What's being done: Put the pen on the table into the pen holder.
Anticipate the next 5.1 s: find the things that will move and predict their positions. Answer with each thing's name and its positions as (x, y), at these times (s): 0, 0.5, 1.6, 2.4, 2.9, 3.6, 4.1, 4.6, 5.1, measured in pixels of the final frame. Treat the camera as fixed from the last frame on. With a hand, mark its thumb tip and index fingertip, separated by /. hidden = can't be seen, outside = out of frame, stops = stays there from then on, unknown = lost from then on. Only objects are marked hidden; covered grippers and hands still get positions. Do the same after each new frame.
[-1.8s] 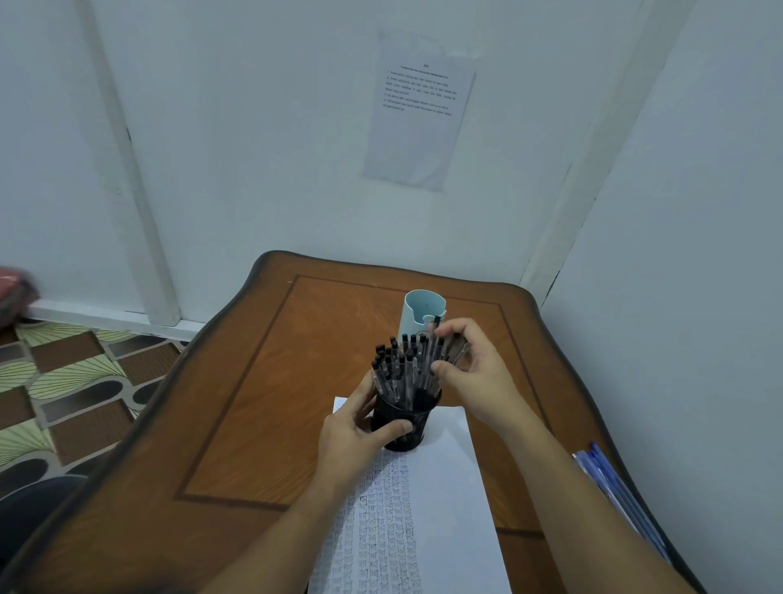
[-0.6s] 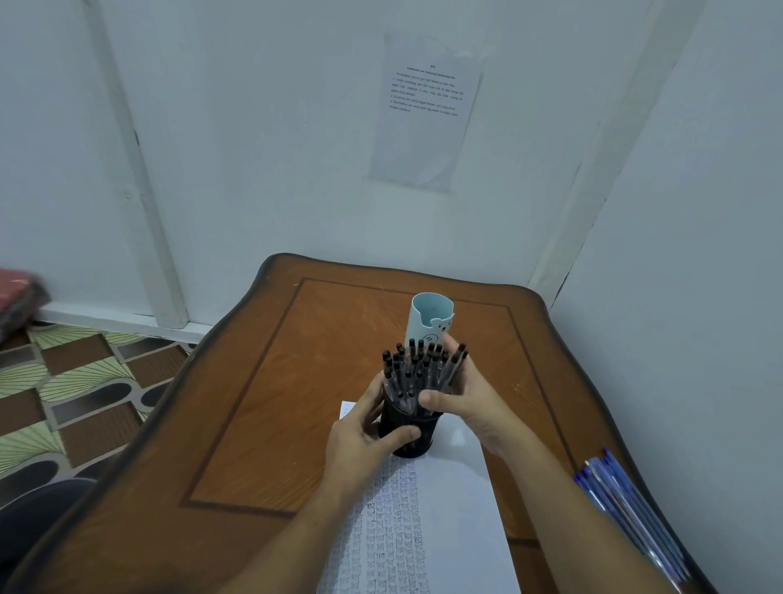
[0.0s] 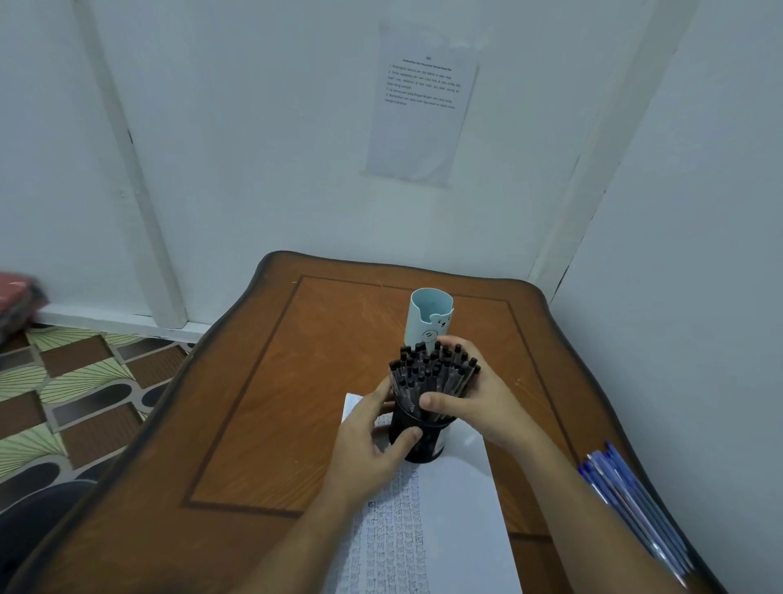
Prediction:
left hand: (416, 427)/(398, 371) (418, 428)/(402, 369) (436, 430)/(413, 394) (437, 427)/(414, 378) (437, 421)/(416, 372) (436, 421)/(414, 373) (437, 423)/(412, 377) stops
right hand: (416, 402)/(433, 339) (408, 398)/(416, 336) (410, 381)/(421, 340) (418, 403)/(417, 341) (421, 381)/(416, 327) (408, 387)/(411, 352) (422, 391)/(397, 331) (412, 378)/(395, 335) (421, 372)/(405, 333)

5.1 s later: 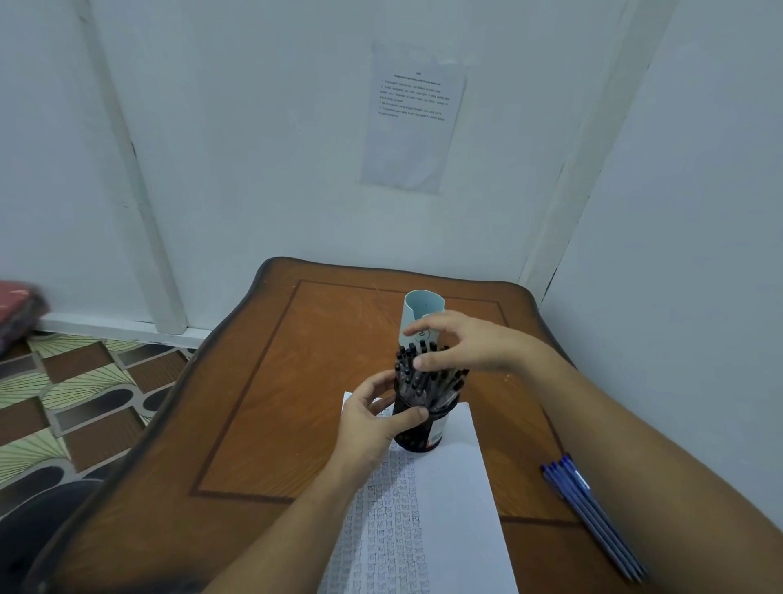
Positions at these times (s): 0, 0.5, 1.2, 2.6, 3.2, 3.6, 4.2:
black pen holder: (420, 426) (420, 426) (421, 426) (419, 423) (363, 380) (363, 374) (362, 372)
bunch of black pens: (428, 375) (425, 375) (426, 374) (426, 376) (366, 338) stops
left hand: (426, 416)/(404, 375) (427, 419)/(406, 377) (425, 417)/(403, 377) (439, 431)/(410, 366) (375, 387)/(350, 335) (374, 382)/(347, 331) (372, 380)/(347, 330)
right hand: (412, 366)/(397, 330) (436, 384)/(389, 335) (404, 376)/(406, 336) (440, 446)/(439, 404) (432, 433)/(440, 403) (429, 428)/(436, 401) (408, 333)/(451, 309)

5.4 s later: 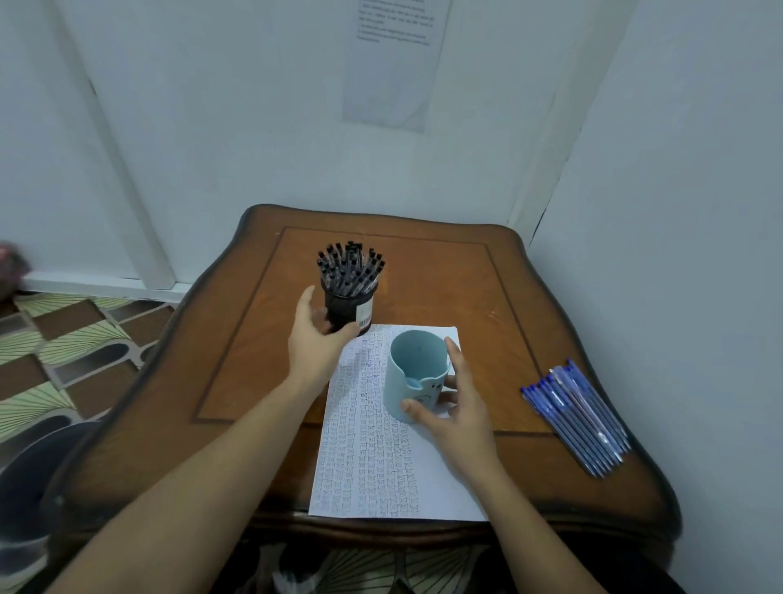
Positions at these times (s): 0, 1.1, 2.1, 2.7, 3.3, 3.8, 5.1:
light blue pen holder: (416, 376) (428, 423) (431, 423) (430, 423) (426, 423) stops
bunch of blue pens: (576, 416) (576, 416) (532, 403) (516, 398) (516, 394) (455, 319) (424, 373)
left hand: (359, 325)/(316, 284) (427, 437)/(401, 359) stops
right hand: (400, 400)/(447, 336) (439, 436)/(464, 361) (513, 417)/(529, 355) (499, 415)/(498, 364) (497, 403)/(498, 379) (443, 318)/(463, 278) (443, 432)/(423, 359)

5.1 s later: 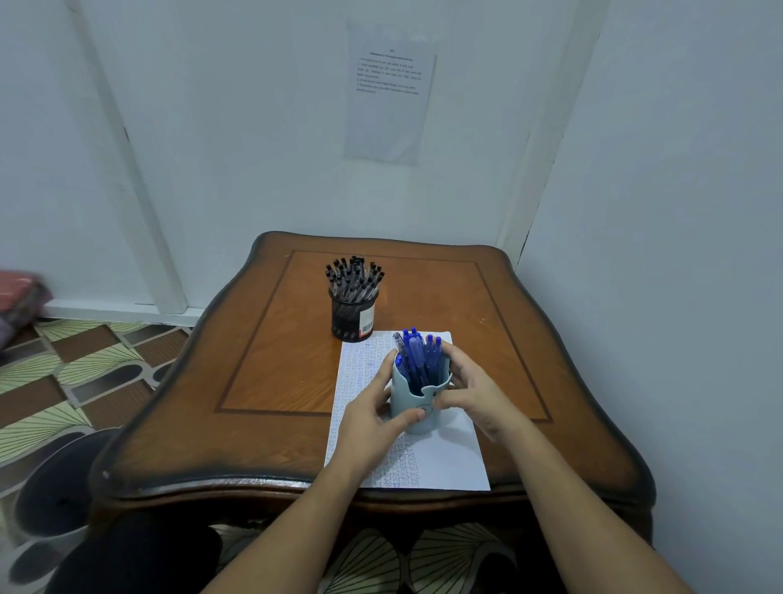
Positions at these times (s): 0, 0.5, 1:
light blue pen holder: (420, 394) (420, 393) (445, 320)
bunch of blue pens: (420, 361) (422, 359) (446, 293)
left hand: (425, 414)/(397, 350) (411, 415)/(382, 362) (382, 409)/(373, 380)
right hand: (437, 410)/(419, 350) (428, 406)/(427, 346) (433, 323)/(457, 287)

